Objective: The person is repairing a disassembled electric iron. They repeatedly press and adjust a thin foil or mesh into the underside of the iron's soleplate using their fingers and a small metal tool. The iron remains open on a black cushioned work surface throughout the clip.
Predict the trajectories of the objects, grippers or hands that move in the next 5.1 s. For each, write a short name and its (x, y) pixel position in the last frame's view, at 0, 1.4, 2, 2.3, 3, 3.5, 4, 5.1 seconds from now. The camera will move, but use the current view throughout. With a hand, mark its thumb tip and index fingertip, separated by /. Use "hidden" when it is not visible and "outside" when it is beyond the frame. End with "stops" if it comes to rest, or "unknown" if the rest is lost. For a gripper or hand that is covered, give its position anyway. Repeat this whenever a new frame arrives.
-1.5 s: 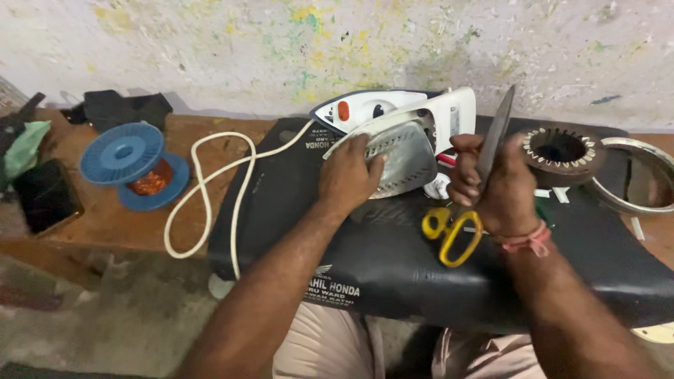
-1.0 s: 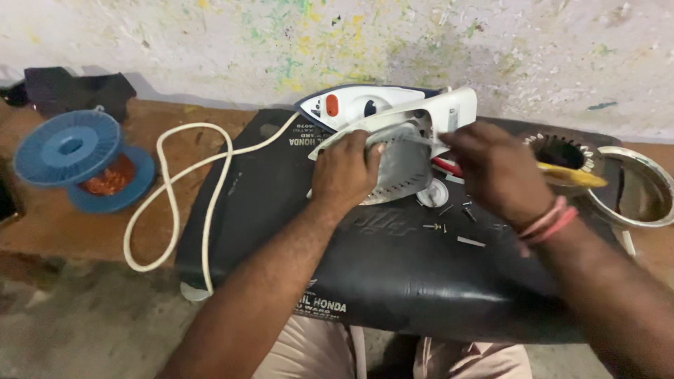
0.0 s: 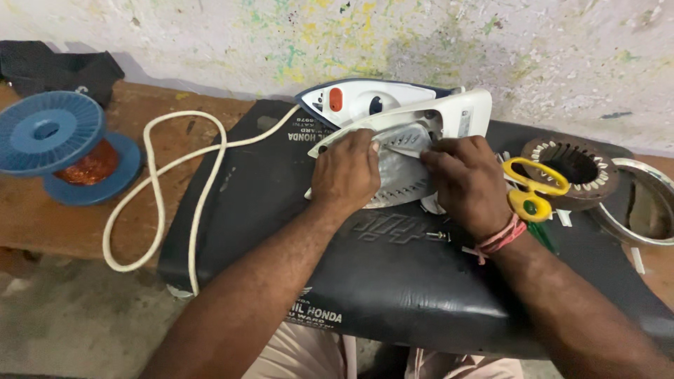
yellow-handled scissors: (503, 179) (504, 198) (496, 198) (488, 205) (485, 183) (492, 186) (483, 201) (465, 194)
left hand: (375, 146)/(370, 140) (369, 152)/(371, 133) (392, 164)/(384, 138) (397, 170)/(389, 159) (382, 147)/(375, 125) (385, 147)/(377, 122) (369, 135)/(370, 114) (361, 137)/(364, 109)
right hand: (438, 169)/(424, 156) (431, 181)/(419, 161) (430, 194)/(417, 167) (419, 194)/(408, 167) (420, 172)/(416, 147) (420, 174)/(416, 149) (405, 186)/(406, 161) (396, 188)/(389, 165)

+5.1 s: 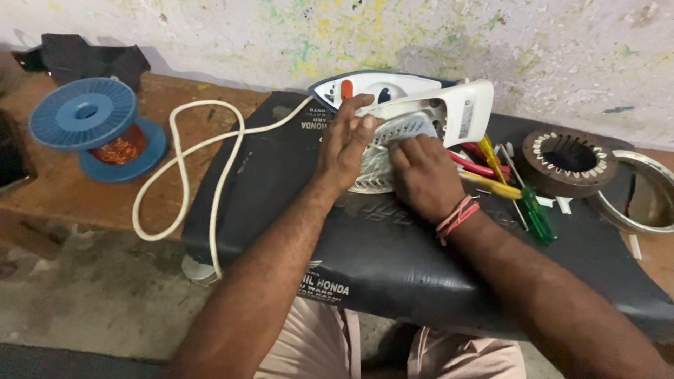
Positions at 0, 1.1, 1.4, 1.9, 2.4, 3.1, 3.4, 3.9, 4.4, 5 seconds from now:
yellow-handled scissors: (461, 175) (453, 188) (473, 176) (467, 182) (467, 185) (472, 182) (463, 187) (467, 186) (462, 182) (482, 176)
left hand: (367, 120)/(370, 97) (369, 120)/(362, 88) (370, 122)/(365, 94) (370, 124)/(371, 101) (371, 122)/(373, 105) (370, 127)/(373, 111) stops
right hand: (399, 170)/(392, 149) (395, 172)/(389, 154) (407, 162)/(403, 142) (402, 172)/(398, 153) (406, 173)/(400, 155) (406, 166)/(407, 151) (400, 181)/(395, 167) (405, 179)/(396, 160) (399, 175)/(393, 156) (413, 165)/(416, 152)

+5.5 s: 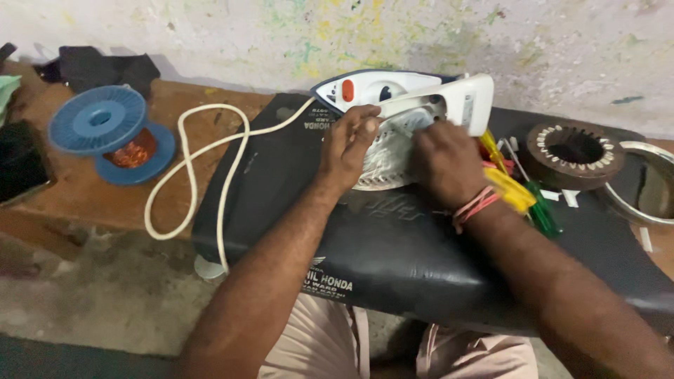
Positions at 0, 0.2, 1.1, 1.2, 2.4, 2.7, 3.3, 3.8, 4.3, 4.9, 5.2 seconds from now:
yellow-handled scissors: (484, 176) (462, 190) (469, 186) (465, 195) (495, 172) (501, 170) (496, 163) (480, 172) (483, 169) (485, 167) (488, 163)
left hand: (371, 122)/(377, 111) (367, 122)/(373, 111) (369, 122)/(375, 113) (372, 123)/(376, 113) (382, 134)/(379, 116) (401, 144)/(405, 128) (417, 157)/(404, 152) (409, 152)/(410, 149) (343, 117)/(344, 120) (299, 110)/(273, 105) (307, 113)/(275, 89)
right hand: (412, 163)/(414, 146) (399, 187)/(391, 174) (407, 167)/(403, 153) (402, 185)/(393, 168) (452, 144)/(453, 135) (432, 155)/(435, 144) (435, 158)/(442, 141) (422, 169)/(432, 146) (425, 167)/(436, 148) (427, 158)/(444, 136) (436, 150)/(445, 129)

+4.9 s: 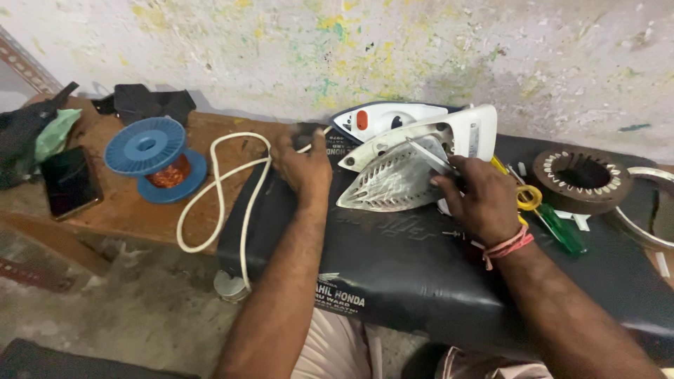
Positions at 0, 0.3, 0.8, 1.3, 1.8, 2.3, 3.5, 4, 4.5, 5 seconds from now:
yellow-handled scissors: (490, 189) (492, 186) (512, 192) (504, 189) (504, 192) (493, 205) (498, 200) (490, 201) (483, 212) (476, 219)
left hand: (319, 138)/(296, 133) (326, 140)/(299, 119) (378, 157)/(376, 150) (388, 159)/(387, 152) stops
right hand: (435, 181)/(451, 161) (443, 174)/(452, 155) (462, 163)/(454, 152) (451, 176)/(436, 157) (444, 186)/(435, 159) (437, 201)/(425, 178) (440, 200)/(428, 182) (433, 210)/(418, 189) (422, 211)/(417, 196) (419, 222)/(408, 203)

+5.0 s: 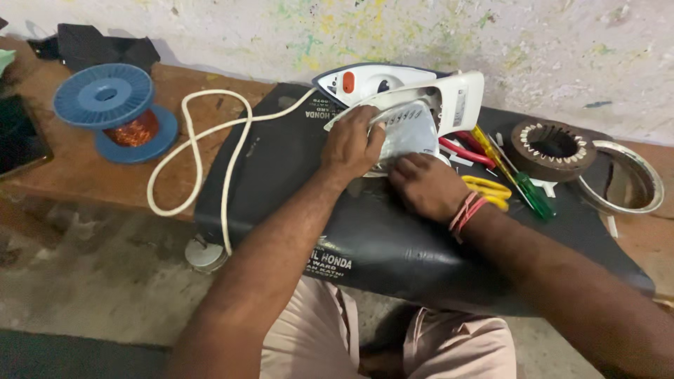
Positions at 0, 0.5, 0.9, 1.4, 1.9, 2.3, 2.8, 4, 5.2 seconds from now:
yellow-handled scissors: (461, 184) (467, 179) (466, 183) (464, 188) (449, 174) (480, 170) (458, 165) (448, 166) (446, 171)
left hand: (380, 124)/(378, 113) (379, 122)/(379, 112) (379, 123)/(378, 113) (378, 125)/(377, 114) (377, 126)/(376, 116) (371, 114)/(373, 120) (357, 100)/(377, 120) (362, 104)/(375, 114) (362, 103)/(374, 114)
right hand: (406, 189)/(396, 169) (407, 182)/(401, 160) (406, 185)/(400, 162) (396, 193)/(390, 175) (395, 197)/(389, 183) (423, 174)/(422, 148) (400, 157)/(396, 132) (390, 175)/(379, 159) (390, 186)/(380, 170)

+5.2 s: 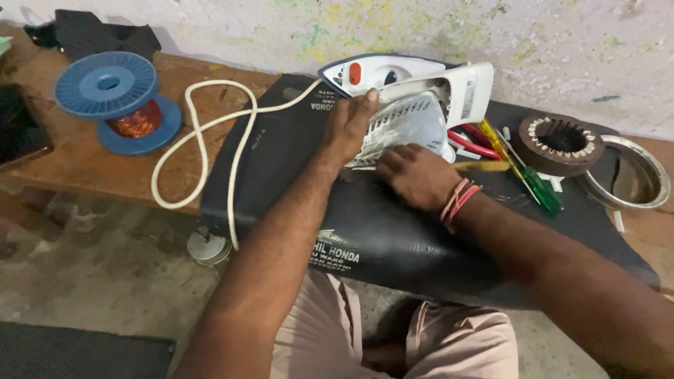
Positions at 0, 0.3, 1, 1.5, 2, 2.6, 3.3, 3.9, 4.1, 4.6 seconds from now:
yellow-handled scissors: (453, 165) (451, 178) (468, 151) (467, 156) (461, 169) (454, 166) (507, 119) (434, 150) (423, 143) (417, 140)
left hand: (371, 94)/(382, 106) (374, 94)/(383, 105) (365, 92)/(383, 110) (368, 91)/(382, 110) (369, 92)/(382, 114) (370, 95)/(384, 109) (379, 100)/(377, 116) (421, 140)/(402, 124) (410, 128)/(406, 127) (375, 104)/(376, 110)
right hand: (396, 179)/(386, 163) (391, 167)/(383, 153) (399, 151)/(398, 139) (402, 149)/(400, 132) (402, 163)/(395, 151) (394, 189)/(386, 175) (506, 101)/(509, 102) (421, 143)/(425, 119) (411, 141)/(414, 119) (405, 138)/(408, 118)

